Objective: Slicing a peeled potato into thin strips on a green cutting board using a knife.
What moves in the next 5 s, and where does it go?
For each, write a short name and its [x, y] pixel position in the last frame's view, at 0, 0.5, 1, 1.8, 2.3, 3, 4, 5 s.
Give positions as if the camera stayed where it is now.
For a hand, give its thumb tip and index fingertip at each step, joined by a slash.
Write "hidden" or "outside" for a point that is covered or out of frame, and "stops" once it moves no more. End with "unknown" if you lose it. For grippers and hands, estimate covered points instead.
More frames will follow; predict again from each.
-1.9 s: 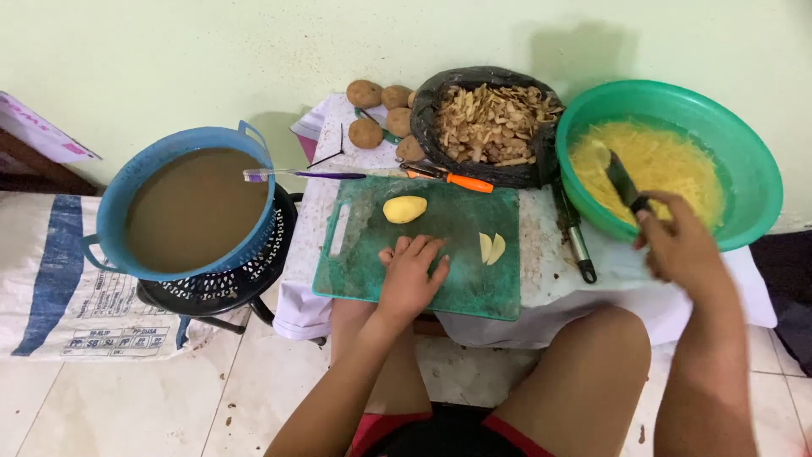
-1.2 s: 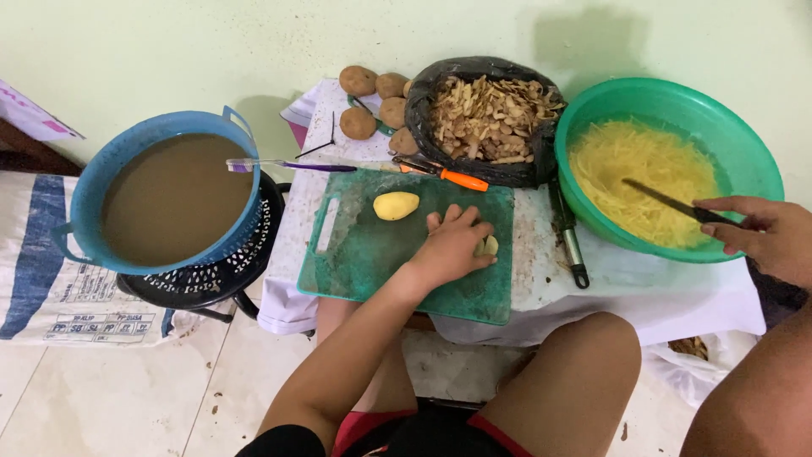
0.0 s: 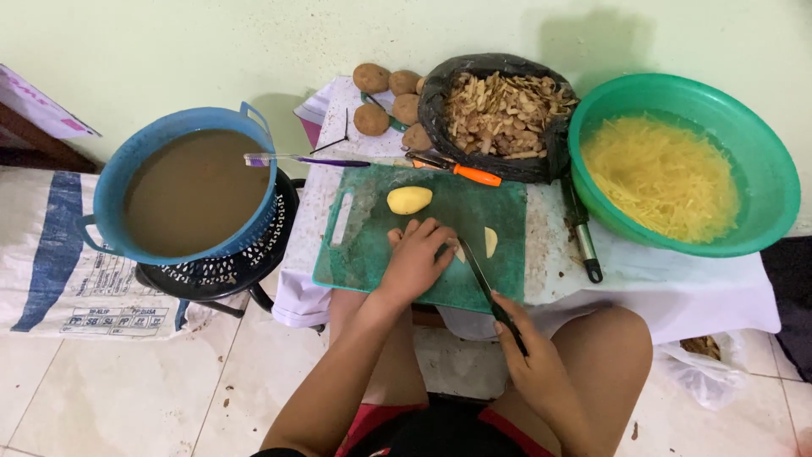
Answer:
black-handled kitchen knife: [490, 294] [489, 291] [472, 268] [484, 285] [470, 265] [483, 287] stops
right hand: [497, 332]/[493, 298] [499, 323]/[494, 295] [479, 302]/[478, 276] [491, 320]/[488, 293] [477, 295]/[475, 271] [490, 319]/[487, 289] [493, 314]/[487, 281] [490, 317]/[486, 289]

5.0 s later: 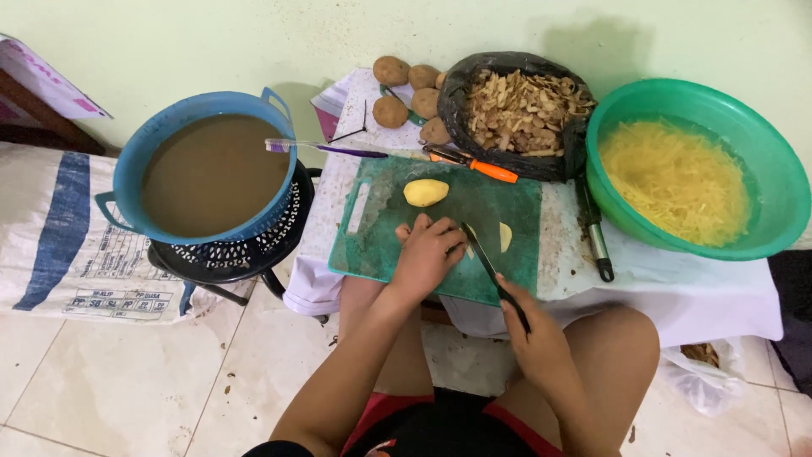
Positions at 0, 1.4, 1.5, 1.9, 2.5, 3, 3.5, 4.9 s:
black-handled kitchen knife: [496, 279] [491, 278] [490, 277] [496, 293] [497, 282] [485, 272] [506, 271] [675, 192]
left hand: [460, 246]/[462, 243] [460, 247]/[460, 241] [461, 247]/[461, 242] [460, 247]/[461, 242] [459, 247]/[459, 242] [458, 249]/[458, 245] [460, 249]/[460, 244] [448, 243]/[449, 218]
right hand: [502, 311]/[498, 283] [500, 311]/[497, 282] [497, 310]/[495, 281] [503, 327]/[501, 297] [508, 311]/[501, 284] [493, 299]/[488, 275] [519, 302]/[512, 273] [688, 202]/[681, 196]

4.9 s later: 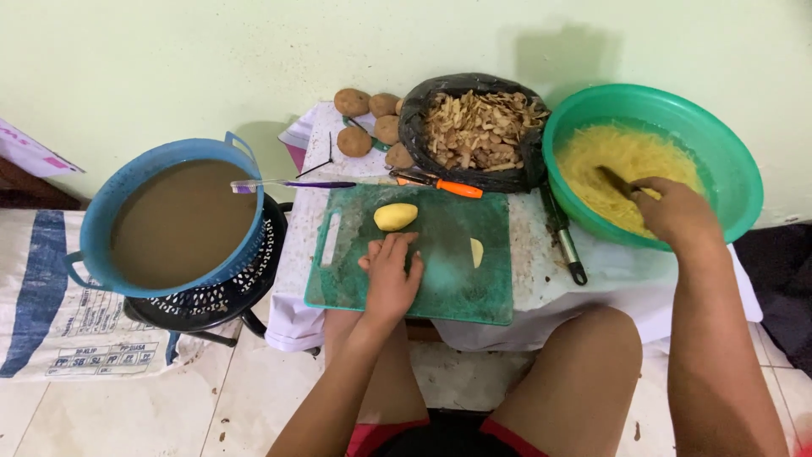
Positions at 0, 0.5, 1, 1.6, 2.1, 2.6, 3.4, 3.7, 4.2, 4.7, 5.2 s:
black-handled kitchen knife: [628, 190] [645, 211] [505, 293] [478, 306] [469, 305] [463, 300] [465, 297] [456, 285] [464, 292] [452, 285] [464, 297]
thin potato slice: [476, 251] [476, 251] [476, 251] [434, 262] stops
left hand: [417, 259]/[415, 235] [454, 265]/[455, 248] [462, 265]/[462, 250] [431, 268]/[433, 251] [428, 268]/[428, 260] stops
right hand: [640, 199]/[635, 193] [636, 220]/[634, 196] [527, 315]/[519, 294] [500, 322]/[489, 302] [478, 336]/[474, 309] [473, 331]/[469, 302] [476, 328]/[471, 301] [463, 312]/[460, 288] [473, 323]/[469, 299] [460, 314]/[457, 288] [474, 325]/[471, 301]

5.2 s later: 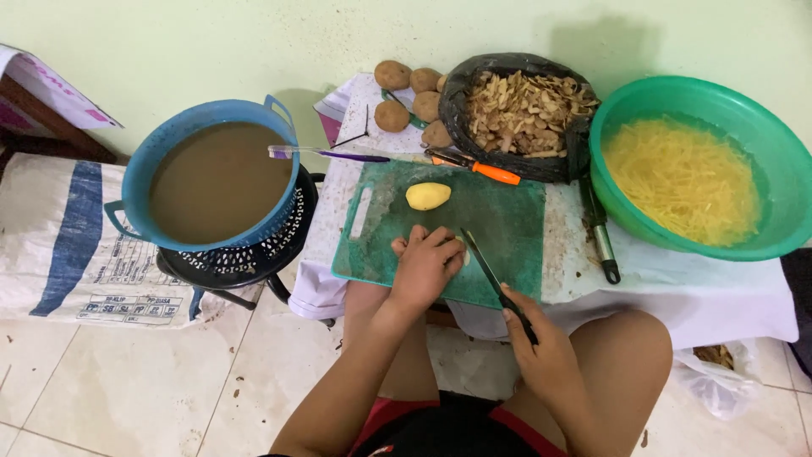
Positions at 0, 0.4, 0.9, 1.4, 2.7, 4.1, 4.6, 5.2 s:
black-handled kitchen knife: [497, 288] [487, 274] [498, 292] [484, 275] [498, 299] [496, 290] [500, 274] [488, 277]
right hand: [506, 318]/[504, 294] [493, 305]/[493, 280] [506, 321]/[503, 295] [491, 306]/[490, 281] [509, 334]/[507, 310] [507, 320]/[503, 297] [510, 304]/[505, 281] [497, 307]/[493, 280]

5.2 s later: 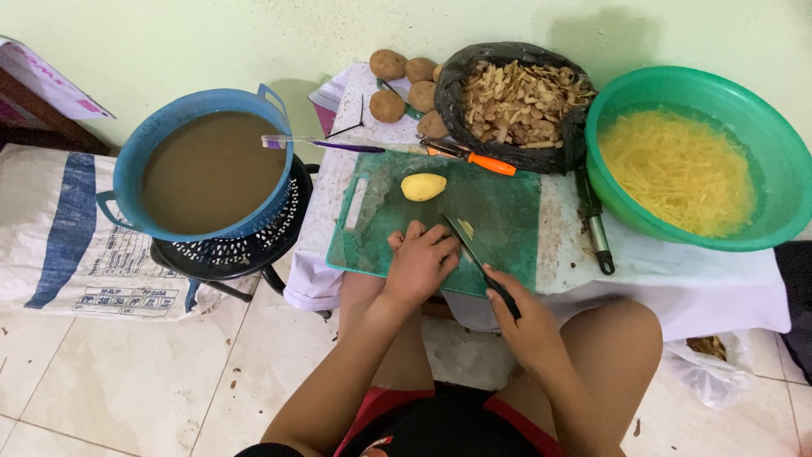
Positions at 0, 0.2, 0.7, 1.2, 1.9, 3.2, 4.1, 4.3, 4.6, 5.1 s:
black-handled kitchen knife: [483, 269] [492, 283] [496, 280] [496, 272] [501, 270] [521, 273] [703, 174] [699, 186] [737, 191] [698, 186]
peeled potato: [422, 187] [422, 187] [422, 187] [422, 187] [422, 187] [422, 187] [426, 193] [427, 193] [430, 198] [435, 208]
thin potato slice: [466, 231] [465, 230] [464, 230] [464, 229] [463, 229] [465, 235] [663, 122] hidden hidden hidden
left hand: [453, 253]/[456, 245] [453, 253]/[455, 246] [454, 253]/[456, 245] [454, 254]/[457, 247] [453, 253]/[455, 250] [455, 252]/[458, 238] [430, 214]/[425, 184] [427, 212]/[424, 180] [432, 212]/[425, 182] [432, 202]/[416, 180]
right hand: [491, 299]/[488, 273] [503, 317]/[500, 289] [508, 311]/[502, 285] [512, 301]/[503, 277] [522, 298]/[507, 275] [543, 297]/[533, 273] [716, 195]/[722, 178] [714, 197]/[718, 194] [755, 205]/[762, 196] [708, 218]/[719, 196]

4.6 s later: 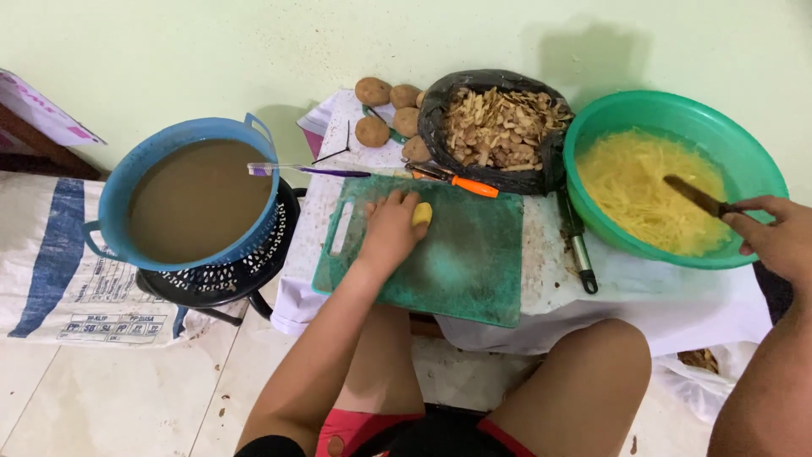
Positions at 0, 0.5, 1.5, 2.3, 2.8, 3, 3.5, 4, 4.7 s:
black-handled kitchen knife: [714, 207] [673, 202] [491, 287] [491, 286] [477, 270] [487, 294] [493, 287] stops
peeled potato: [420, 215] [424, 224] [459, 255] [460, 250] stops
left hand: [422, 228]/[415, 199] [422, 218]/[406, 197] [458, 277]/[451, 238] [464, 272]/[466, 247] stops
right hand: [732, 220]/[738, 212] [684, 233]/[693, 212] [498, 320]/[496, 292] [497, 320]/[496, 288] [481, 313]/[484, 281] [491, 338]/[495, 302] [498, 326]/[501, 291] [496, 326]/[496, 291] [495, 320]/[495, 286]

